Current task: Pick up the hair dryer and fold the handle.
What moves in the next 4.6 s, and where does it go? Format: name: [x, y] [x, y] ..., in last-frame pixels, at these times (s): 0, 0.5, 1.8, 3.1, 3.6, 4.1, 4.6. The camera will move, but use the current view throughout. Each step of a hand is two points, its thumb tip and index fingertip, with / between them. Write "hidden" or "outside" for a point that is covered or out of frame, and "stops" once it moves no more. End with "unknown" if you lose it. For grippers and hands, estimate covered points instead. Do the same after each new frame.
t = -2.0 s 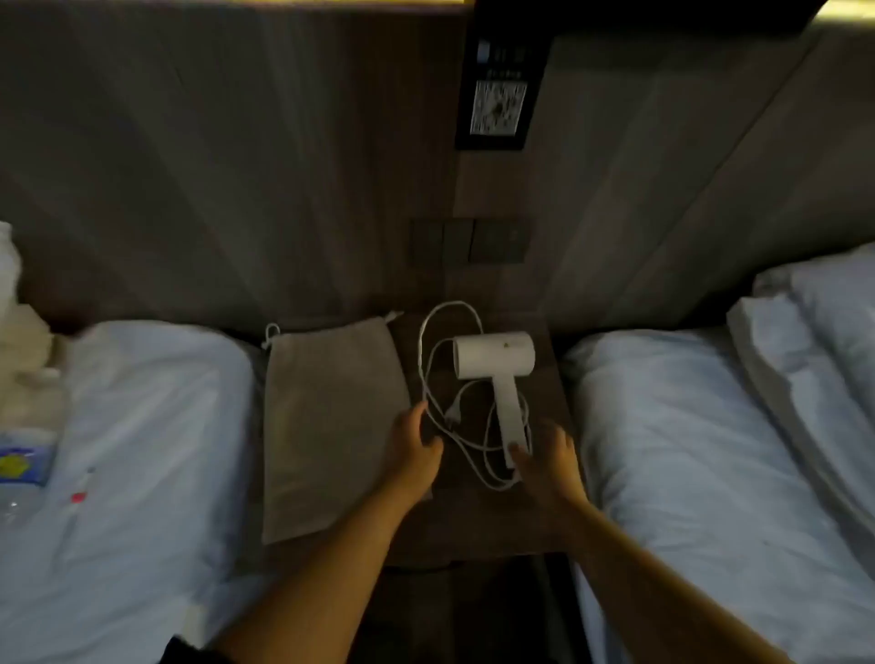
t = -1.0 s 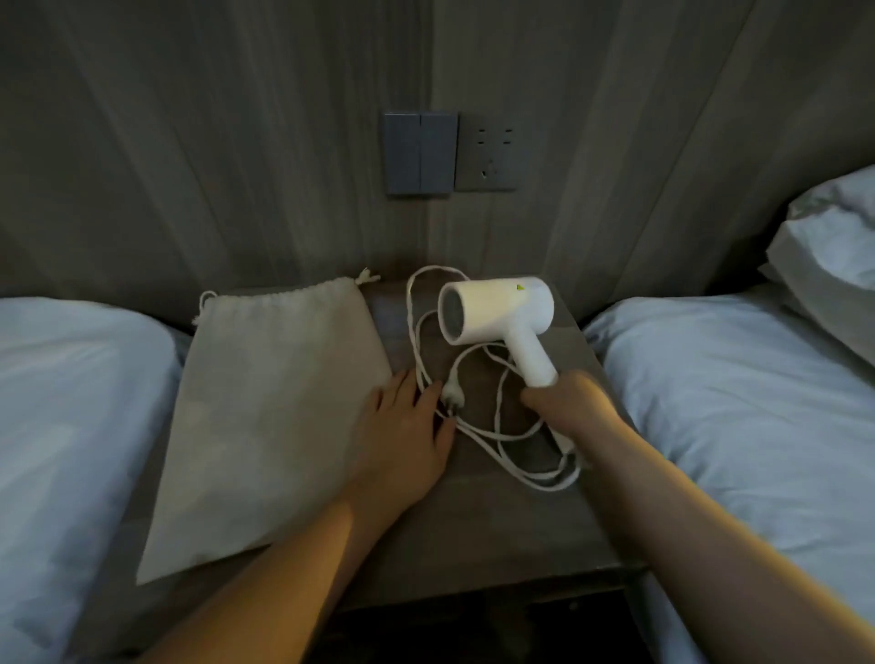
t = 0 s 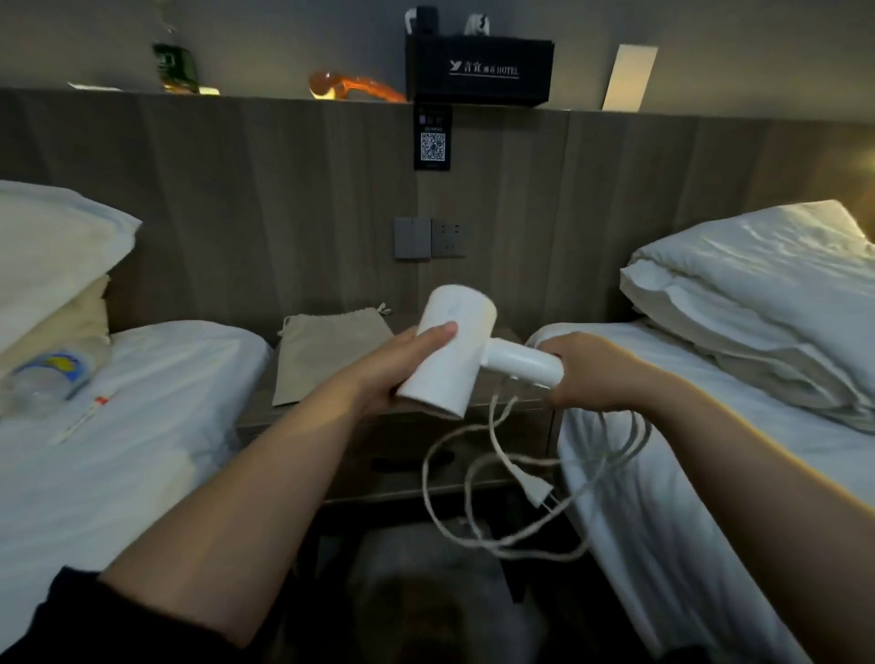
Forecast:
white foldable hair dryer with cord: [457, 352] [397, 408] [368, 428] [399, 444] [397, 461] [424, 463] [456, 502]
left hand: [450, 325]/[453, 334] [399, 385]/[398, 379] [363, 411]/[358, 413] [397, 419]/[377, 415] [381, 414]/[367, 412] [403, 422]/[387, 411] [427, 533]/[436, 474]
right hand: [541, 403]/[533, 374] [487, 405]/[488, 415] [563, 486]/[559, 494] [455, 448]/[468, 483] [459, 442]/[490, 475] [460, 434]/[486, 471] [476, 434]/[509, 475]

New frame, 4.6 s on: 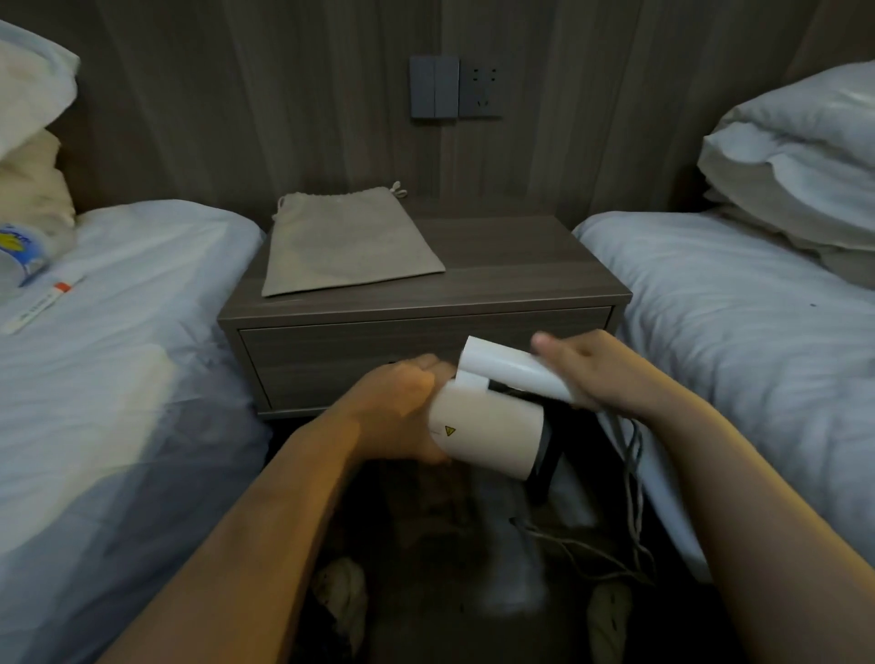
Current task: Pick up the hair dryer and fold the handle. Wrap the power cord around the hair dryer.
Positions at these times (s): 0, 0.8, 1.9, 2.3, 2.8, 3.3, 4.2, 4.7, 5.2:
white foldable hair dryer with cord: [492, 416] [451, 302] [482, 336] [486, 362] [509, 396] [526, 397] [502, 341] [465, 314] [461, 323]
left hand: [454, 451]/[466, 383] [457, 344]/[431, 321] [468, 379]/[451, 314] [451, 404]/[446, 341] [470, 425]/[478, 358] [499, 441]/[500, 310] [500, 402]/[474, 289] [481, 354]/[419, 257] [478, 349]/[422, 269]
right hand: [525, 334]/[561, 387] [534, 374]/[531, 394] [493, 334]/[487, 342] [547, 327]/[570, 320] [557, 340]/[556, 338] [533, 317]/[539, 361] [562, 329]/[538, 312] [536, 275]/[487, 333] [518, 302]/[490, 318]

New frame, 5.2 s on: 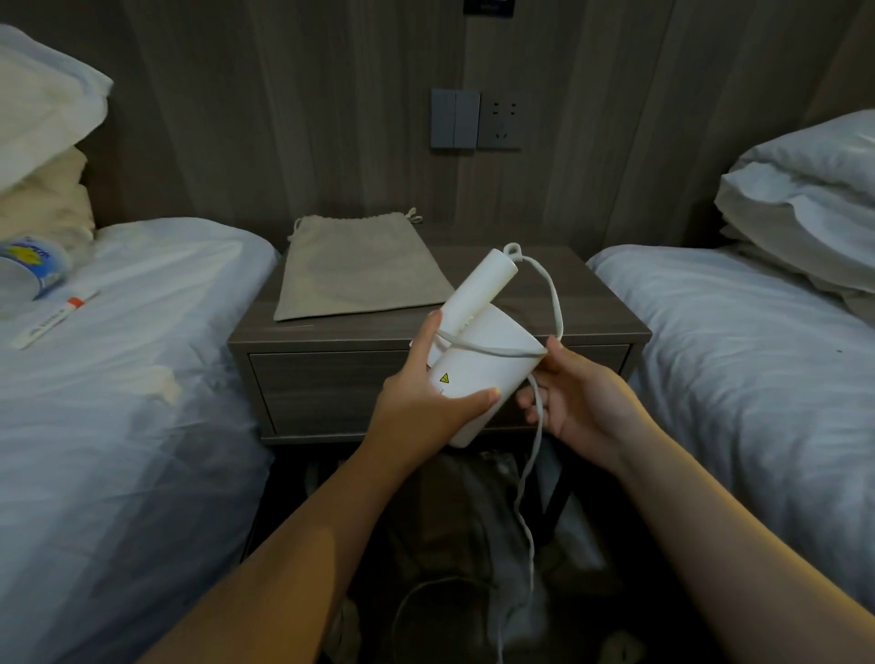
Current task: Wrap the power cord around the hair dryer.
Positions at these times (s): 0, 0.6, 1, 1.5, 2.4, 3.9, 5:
white foldable hair dryer with cord: [477, 359] [490, 363] [488, 361] [479, 369] [466, 342] [519, 420] [525, 445]
left hand: [494, 388]/[439, 301] [506, 389]/[459, 307] [502, 374]/[460, 315] [471, 346]/[448, 322] [486, 352]/[427, 290] [517, 477]/[530, 361] [516, 497]/[533, 385]
right hand: [537, 340]/[507, 355] [533, 382]/[512, 346] [542, 357]/[536, 315] [519, 359]/[513, 322] [523, 359]/[507, 402] [568, 359]/[572, 354] [568, 361]/[576, 374]

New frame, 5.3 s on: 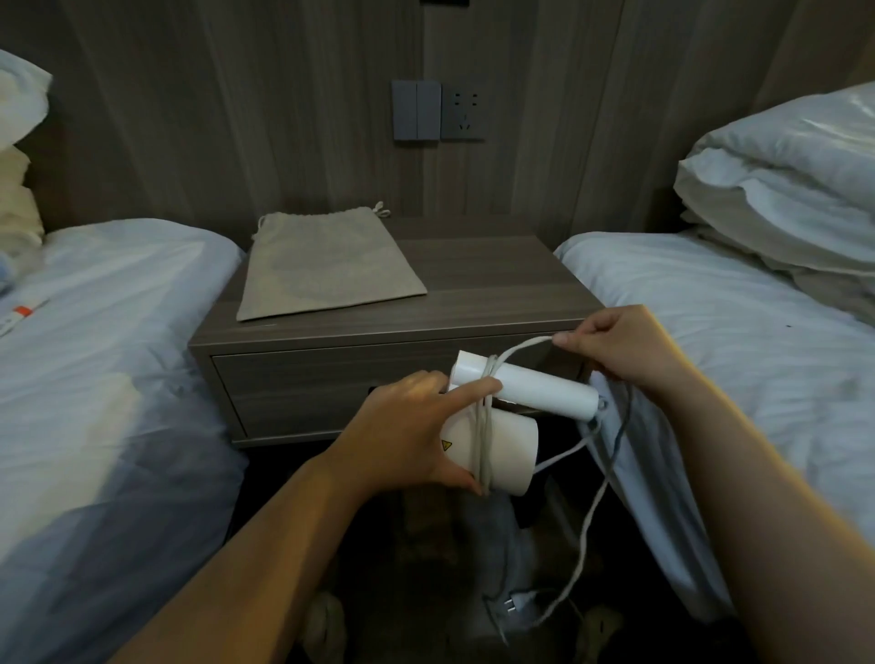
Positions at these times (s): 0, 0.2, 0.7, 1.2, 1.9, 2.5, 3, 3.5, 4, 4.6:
white foldable hair dryer with cord: [494, 434] [496, 414] [443, 352] [425, 345] [418, 337] [412, 324] [445, 362] [462, 386] [490, 416] [496, 429]
left hand: [487, 484]/[496, 372] [495, 468]/[496, 351] [436, 344]/[412, 308] [418, 330]/[380, 306] [435, 339]/[375, 285] [443, 366]/[379, 269] [463, 413]/[436, 300] [474, 441]/[460, 332] [495, 469]/[502, 346] [499, 483]/[512, 362]
right hand: [553, 338]/[574, 352] [562, 342]/[572, 354] [509, 343]/[498, 364] [488, 353]/[483, 380] [466, 387]/[475, 403] [497, 424]/[490, 440] [506, 365]/[482, 364] [531, 357]/[512, 358] [515, 346]/[512, 342] [508, 351]/[533, 341]

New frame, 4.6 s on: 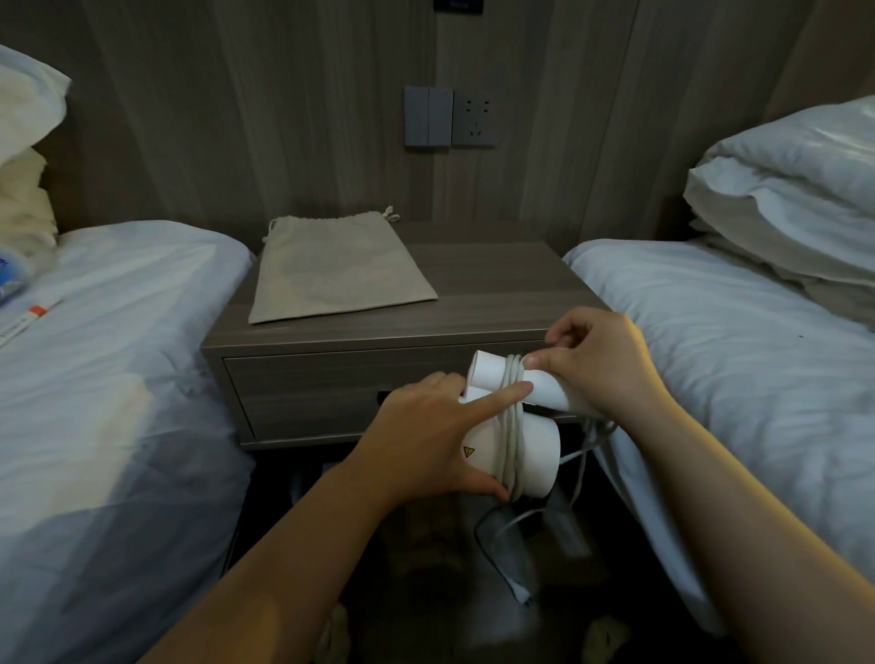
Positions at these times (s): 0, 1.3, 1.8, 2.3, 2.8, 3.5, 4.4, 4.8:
white foldable hair dryer with cord: [509, 437] [428, 348] [428, 352] [430, 355] [376, 312] [466, 395] [514, 435] [510, 442]
left hand: [512, 491]/[526, 370] [418, 326]/[385, 301] [441, 335]/[389, 308] [433, 335]/[381, 302] [409, 333]/[331, 257] [477, 445]/[471, 329] [509, 498]/[538, 365] [492, 477]/[534, 380]
right hand: [521, 357]/[546, 348] [510, 348]/[509, 376] [473, 367]/[457, 316] [467, 386]/[447, 336] [466, 402]/[457, 409] [509, 357]/[518, 379] [539, 353]/[534, 360] [527, 358]/[554, 381]

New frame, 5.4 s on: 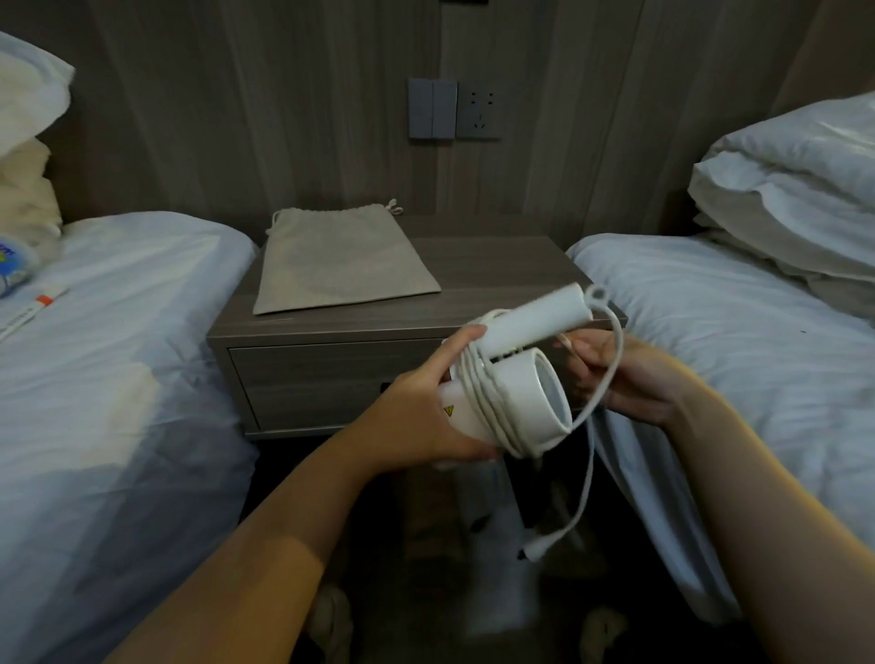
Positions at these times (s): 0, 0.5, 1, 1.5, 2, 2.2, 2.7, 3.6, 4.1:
white foldable hair dryer with cord: [498, 393] [452, 340] [407, 317] [404, 314] [424, 328] [424, 334] [446, 349] [474, 363] [481, 365]
left hand: [496, 451]/[490, 322] [458, 347]/[428, 299] [437, 344]/[364, 266] [431, 347]/[362, 262] [450, 366]/[394, 277] [451, 374]/[401, 284] [469, 387]/[418, 295] [484, 421]/[468, 312] [503, 419]/[470, 301]
right hand: [567, 347]/[553, 352] [523, 344]/[524, 372] [493, 368]/[484, 384] [488, 383]/[469, 377] [497, 332]/[498, 367] [504, 326]/[499, 348] [533, 316]/[515, 321] [508, 327]/[506, 325] [513, 372]/[484, 323]

